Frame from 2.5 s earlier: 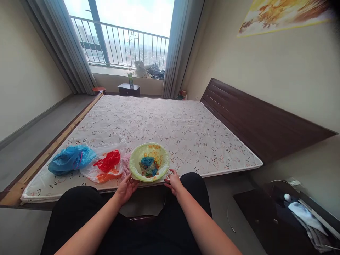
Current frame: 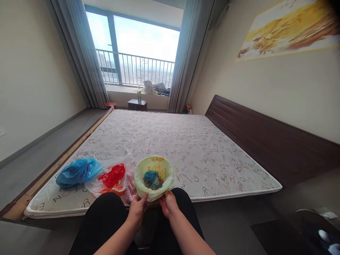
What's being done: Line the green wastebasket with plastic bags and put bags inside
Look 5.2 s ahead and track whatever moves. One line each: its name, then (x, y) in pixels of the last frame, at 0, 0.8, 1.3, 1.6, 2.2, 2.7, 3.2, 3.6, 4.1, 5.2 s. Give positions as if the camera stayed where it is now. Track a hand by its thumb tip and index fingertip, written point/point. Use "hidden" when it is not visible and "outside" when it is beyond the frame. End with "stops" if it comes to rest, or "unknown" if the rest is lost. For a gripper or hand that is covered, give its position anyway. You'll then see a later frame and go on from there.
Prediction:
green plastic wastebasket: (154, 178) (155, 182) (155, 182) (155, 182) (155, 195) (152, 198) (155, 181) stops
white plastic liner bag with trash: (154, 179) (155, 183) (155, 183) (155, 186) (155, 204) (153, 208) (151, 207) (151, 203) (150, 196) (154, 186)
left hand: (150, 192)/(146, 190) (149, 199)/(145, 196) (137, 195)/(136, 185) (135, 199)/(137, 187) (128, 204)/(124, 214) (136, 181)/(138, 185) (135, 188)/(134, 189) (130, 184)/(125, 188) (122, 182)/(119, 186) (117, 178)/(118, 180)
right hand: (161, 189)/(163, 187) (171, 188)/(174, 190) (178, 189)/(178, 191) (173, 185)/(173, 186) (172, 192)/(172, 188) (170, 190)/(172, 189) (167, 177)/(168, 177) (163, 178)/(165, 177) (176, 177)/(174, 178) (192, 179)/(195, 176)

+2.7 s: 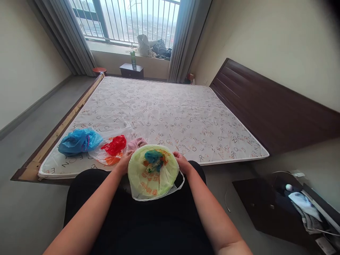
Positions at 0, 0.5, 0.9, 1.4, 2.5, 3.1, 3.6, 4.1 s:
green plastic wastebasket: (154, 164) (156, 151) stops
white plastic liner bag with trash: (154, 171) (153, 171) (152, 168) (151, 163) (154, 154) (158, 152) (158, 157) (160, 161)
left hand: (137, 150)/(139, 154) (136, 157)/(136, 157) (131, 153)/(127, 157) (123, 152)/(121, 155) (117, 148)/(118, 150) (109, 140)/(118, 137) (123, 135)/(130, 140) (157, 152)/(155, 158)
right hand: (170, 157)/(171, 156) (167, 147)/(168, 147) (163, 148)/(165, 147) (175, 147)/(174, 147) (192, 148)/(194, 146) (202, 144)/(203, 144) (194, 140)/(194, 139) (156, 150)/(154, 148)

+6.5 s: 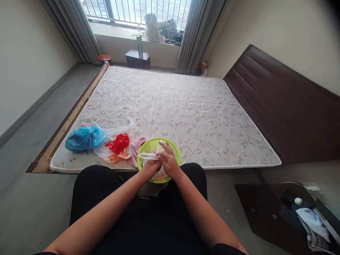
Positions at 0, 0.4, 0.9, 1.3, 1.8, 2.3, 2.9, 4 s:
white plastic liner bag with trash: (156, 163) (159, 166) (158, 163) (159, 167) (159, 169) (161, 168) (162, 161) (159, 163)
left hand: (163, 159)/(159, 166) (163, 164)/(164, 164) (160, 157)/(159, 156) (161, 163)/(160, 162) (157, 162)/(156, 165) (157, 165)/(162, 161) (149, 166)/(150, 170) (142, 172)/(150, 160)
right hand: (161, 155)/(156, 154) (165, 155)/(164, 158) (159, 164)/(156, 165) (166, 157)/(160, 156) (156, 157)/(157, 163) (162, 152)/(161, 154) (189, 145)/(189, 149) (169, 164)/(167, 163)

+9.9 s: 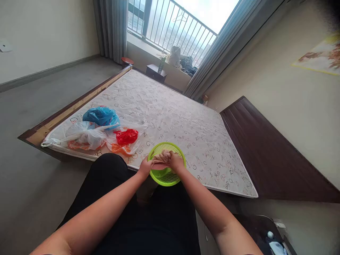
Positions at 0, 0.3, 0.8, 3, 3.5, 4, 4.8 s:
pink cloth: (161, 161) hidden hidden (163, 142) (150, 135) (146, 140) (146, 140)
left hand: (152, 161)/(155, 156) (154, 157)/(155, 154) (157, 161)/(158, 155) (153, 157)/(153, 152) (152, 161)/(153, 153) (151, 160)/(152, 154) (152, 156)/(149, 151)

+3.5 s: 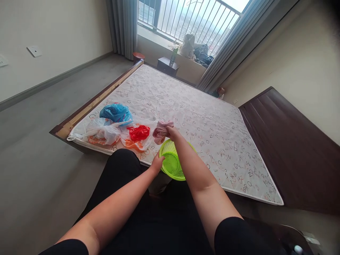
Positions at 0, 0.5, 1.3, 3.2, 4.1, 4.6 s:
green plastic wastebasket: (175, 160) (177, 159) (175, 158) (176, 153) (179, 154) (179, 153)
white plastic bag with red bag bundle: (138, 134) (138, 134) (138, 134) (138, 134) (139, 133) (144, 123)
left hand: (165, 157)/(166, 150) (164, 157)/(164, 151) (164, 153)/(161, 147) (164, 152)/(159, 143) (144, 146)/(142, 137) (140, 123)/(139, 122)
right hand: (164, 127)/(164, 125) (193, 149)/(191, 147) (190, 165)/(189, 157) (194, 160)/(193, 152) (193, 162)/(195, 155) (195, 163)/(198, 157)

